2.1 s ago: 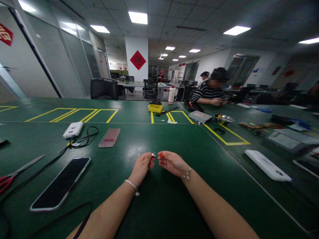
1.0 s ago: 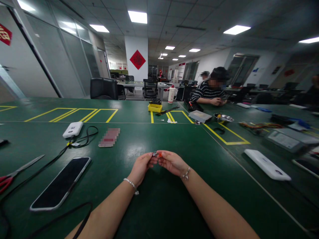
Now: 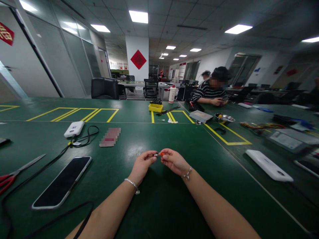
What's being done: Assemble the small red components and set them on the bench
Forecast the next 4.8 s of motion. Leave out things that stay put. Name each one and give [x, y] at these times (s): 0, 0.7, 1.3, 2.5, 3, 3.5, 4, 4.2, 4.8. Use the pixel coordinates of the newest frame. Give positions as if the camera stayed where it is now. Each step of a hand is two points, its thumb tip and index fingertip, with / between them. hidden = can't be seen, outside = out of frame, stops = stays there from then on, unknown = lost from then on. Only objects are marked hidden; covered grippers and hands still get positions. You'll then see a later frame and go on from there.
left hand: [157, 158]/[156, 153] [153, 152]/[154, 156] [156, 158]/[154, 154] [156, 158]/[154, 155] [157, 158]/[154, 158] [157, 157]/[155, 156] [158, 158]/[156, 155] [157, 158]/[155, 155] [156, 156]/[161, 159]
right hand: [162, 158]/[163, 153] [163, 153]/[163, 154] [161, 156]/[161, 154] [160, 155]/[156, 153] [157, 159]/[155, 152] [159, 158]/[156, 152] [157, 160]/[156, 154] stops

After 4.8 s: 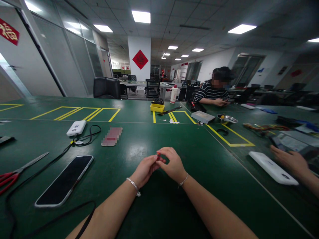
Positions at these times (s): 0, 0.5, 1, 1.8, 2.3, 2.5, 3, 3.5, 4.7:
left hand: [158, 156]/[162, 160] [161, 161]/[159, 163] [158, 157]/[164, 160] [159, 160]/[163, 161] [162, 162]/[160, 164] [162, 162]/[159, 163] [160, 159]/[161, 160] stops
right hand: [158, 161]/[157, 154] [160, 163]/[156, 158] [158, 161]/[157, 156] [159, 162]/[159, 159] [159, 163]/[158, 160] [158, 163]/[157, 159] [202, 147]/[206, 147] [207, 151]/[217, 150] [211, 153]/[212, 153]

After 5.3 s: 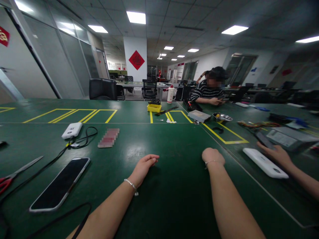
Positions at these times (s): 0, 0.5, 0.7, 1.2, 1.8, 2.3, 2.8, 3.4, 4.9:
small red plastic cap: hidden hidden hidden [208, 153] hidden hidden [159, 155] [157, 157] [156, 157]
right hand: [207, 155]/[206, 156] [206, 157]/[205, 157] [207, 157]/[206, 156] [170, 153]/[170, 152] [196, 145]/[196, 141] [193, 149]/[191, 149] [161, 156]/[160, 153] [159, 157]/[157, 156] [158, 162]/[157, 161]

